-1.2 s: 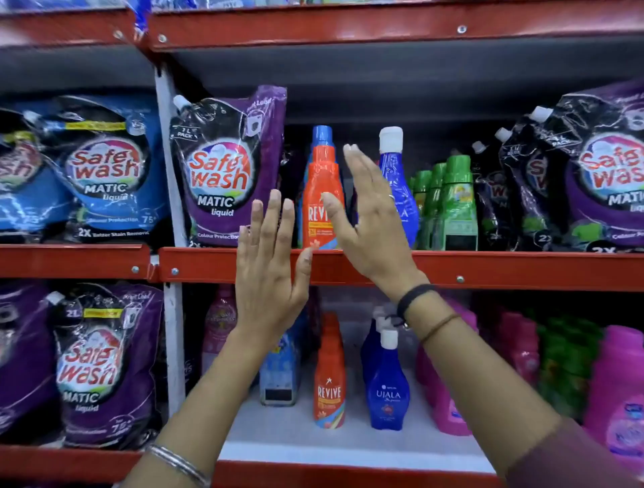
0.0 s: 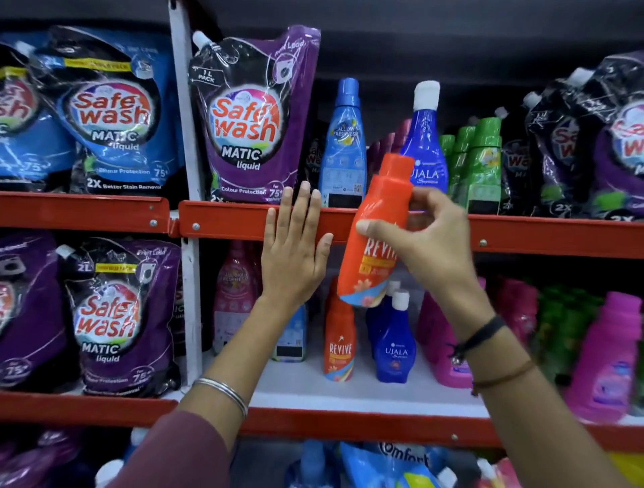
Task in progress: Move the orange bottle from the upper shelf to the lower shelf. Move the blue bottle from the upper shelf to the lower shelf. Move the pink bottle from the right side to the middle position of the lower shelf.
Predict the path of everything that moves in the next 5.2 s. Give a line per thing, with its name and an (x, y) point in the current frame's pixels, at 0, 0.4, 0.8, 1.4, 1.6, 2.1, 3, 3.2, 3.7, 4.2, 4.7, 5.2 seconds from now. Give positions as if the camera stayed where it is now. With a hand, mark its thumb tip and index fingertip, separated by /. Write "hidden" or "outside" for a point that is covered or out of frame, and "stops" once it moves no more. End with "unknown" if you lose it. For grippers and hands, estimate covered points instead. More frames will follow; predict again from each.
orange Revive bottle: (376, 231) (347, 332) (340, 360) stops
blue Ujala bottle with white cap: (424, 149) (424, 149) (424, 149) (424, 149) (424, 149) (420, 155) (430, 304) (413, 337) (405, 360) stops
pink Vanish bottle: (607, 359) (607, 359) (607, 359) (607, 359) (607, 359) (607, 359) (607, 359) (607, 359) (607, 359) (607, 359) (604, 354) (578, 348)
left hand: (325, 229)/(312, 189) (328, 230)/(315, 192) (328, 230)/(314, 192) (339, 230)/(325, 189) (372, 230)/(356, 189) (382, 228)/(364, 189) (382, 231)/(366, 192) (382, 230)/(366, 192) (383, 230)/(366, 193) (414, 227)/(400, 187) (426, 230)/(413, 191) (426, 230)/(413, 191)
right hand: (360, 221)/(390, 193) (333, 333)/(359, 306) (327, 358)/(352, 330) (380, 294)/(394, 280) (435, 215)/(444, 207) (418, 165)/(428, 154) (433, 318)/(440, 295) (413, 350)/(422, 329) (405, 368)/(413, 349) (515, 336)/(524, 325) (578, 372)/(637, 362) (548, 358)/(608, 351)

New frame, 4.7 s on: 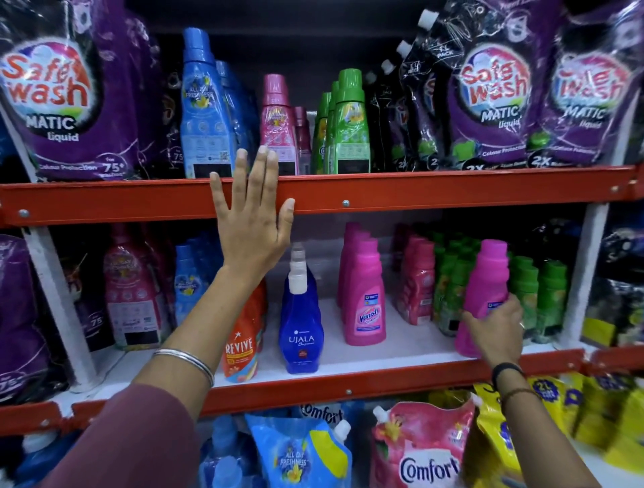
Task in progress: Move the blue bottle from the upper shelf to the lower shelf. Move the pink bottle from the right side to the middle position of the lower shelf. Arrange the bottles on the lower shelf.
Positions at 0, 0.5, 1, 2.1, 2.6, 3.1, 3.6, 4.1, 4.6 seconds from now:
pink Vanish bottle: (484, 297) (455, 294) (377, 303) stops
left hand: (288, 195)/(269, 154) (288, 195)/(269, 154) (288, 195)/(269, 154) (373, 328)/(360, 300) (367, 324)/(355, 302) (365, 324)/(354, 301) (277, 329)/(280, 310) (272, 327)/(291, 310) (259, 335)/(276, 312)
right hand: (462, 316)/(509, 300) (428, 307)/(479, 294) (354, 316)/(401, 302) (406, 317)/(399, 309) (413, 321)/(395, 309) (411, 320)/(396, 310) (343, 330)/(332, 315) (341, 319)/(318, 320) (337, 327)/(327, 317)

